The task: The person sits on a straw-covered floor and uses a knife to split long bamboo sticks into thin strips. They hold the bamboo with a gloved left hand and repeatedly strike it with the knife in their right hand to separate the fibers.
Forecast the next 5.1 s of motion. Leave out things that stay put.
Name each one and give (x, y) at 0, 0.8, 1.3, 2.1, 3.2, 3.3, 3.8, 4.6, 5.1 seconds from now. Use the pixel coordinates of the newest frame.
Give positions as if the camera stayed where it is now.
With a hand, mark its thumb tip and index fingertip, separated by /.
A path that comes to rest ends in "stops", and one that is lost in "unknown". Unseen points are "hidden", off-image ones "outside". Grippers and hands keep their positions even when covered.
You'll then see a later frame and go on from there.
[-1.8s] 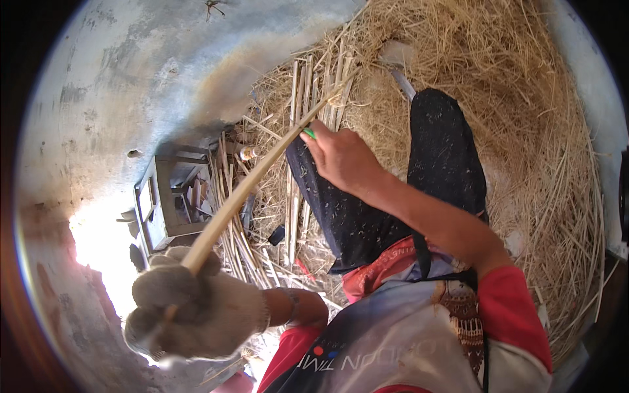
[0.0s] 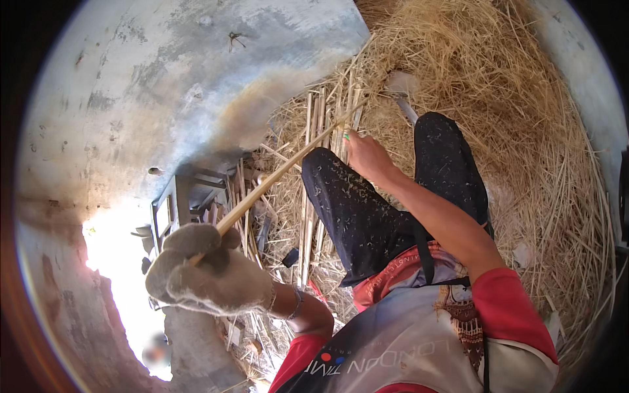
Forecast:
long bamboo strip: (275, 177) (299, 179) (286, 181) (278, 169) (274, 151) (265, 143) (258, 131) (232, 136) (233, 104)
small green-handled knife: (346, 136) (339, 148) (326, 157) (341, 136) (350, 127) (365, 146) (416, 171) stops
long machete: (407, 110) (407, 110) (407, 110) (407, 110) (407, 110) (407, 110) (417, 130) (396, 109) (347, 139)
left hand: (181, 248)/(176, 244) (185, 286)/(189, 271) (181, 272)/(185, 266) (171, 252)/(168, 244) (154, 215)/(151, 211) (131, 191)/(140, 192) (118, 178)/(120, 180) (65, 210)/(105, 177) (98, 96)/(137, 88)
right hand: (339, 147)/(344, 140) (332, 162)/(340, 158) (326, 164)/(332, 158) (331, 149)/(336, 148) (350, 141)/(355, 136) (364, 153)/(369, 150) (434, 166)/(441, 165) (402, 119)/(406, 135) (384, 183)/(398, 180)

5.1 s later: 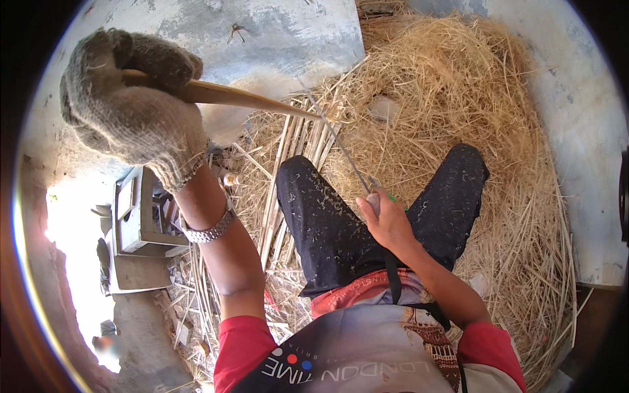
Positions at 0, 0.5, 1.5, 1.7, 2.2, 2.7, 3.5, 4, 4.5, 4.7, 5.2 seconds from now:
long bamboo strip: (239, 98) (244, 90) (259, 71) (258, 68) (254, 65) (261, 64) (263, 60) (275, 61) (268, 63) (275, 60) (258, 69)
long machete: (349, 159) (362, 159) (311, 131) (334, 140) (325, 138) (336, 127) (354, 148) (354, 118) (338, 119) (349, 119) (316, 130)
left hand: (100, 48)/(144, 52) (104, 36)/(129, 38) outside outside outside outside unknown
right hand: (357, 203)/(370, 202) (364, 178)/(372, 191) (328, 179)/(341, 180) (343, 171)/(353, 180) (340, 175)/(352, 184) (350, 179)/(363, 189) (357, 172)/(368, 186) (340, 173)/(354, 184) (331, 166)/(346, 178) (334, 170)/(347, 178) (343, 164)/(355, 179)

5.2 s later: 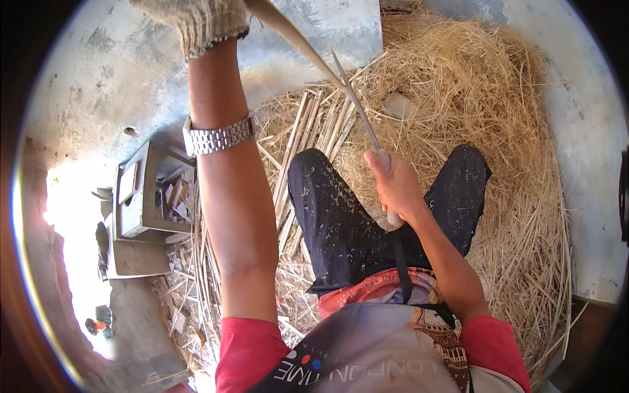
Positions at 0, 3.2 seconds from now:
long bamboo strip: (303, 47) (432, 25)
long machete: (366, 122) (415, 106)
right hand: (366, 158)/(376, 175) (421, 137)/(424, 157)

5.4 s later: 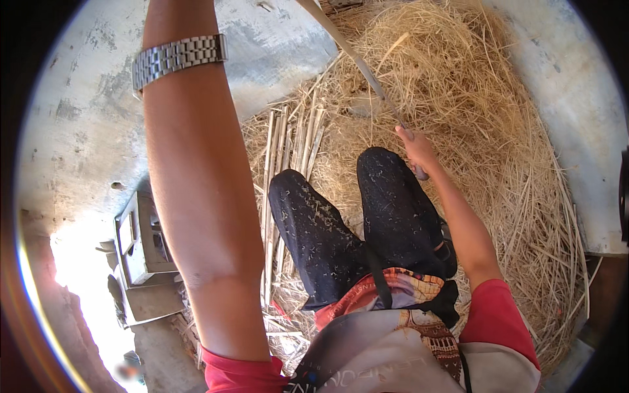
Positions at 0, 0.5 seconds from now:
right hand: (394, 127)/(403, 143) (409, 137)/(409, 146)

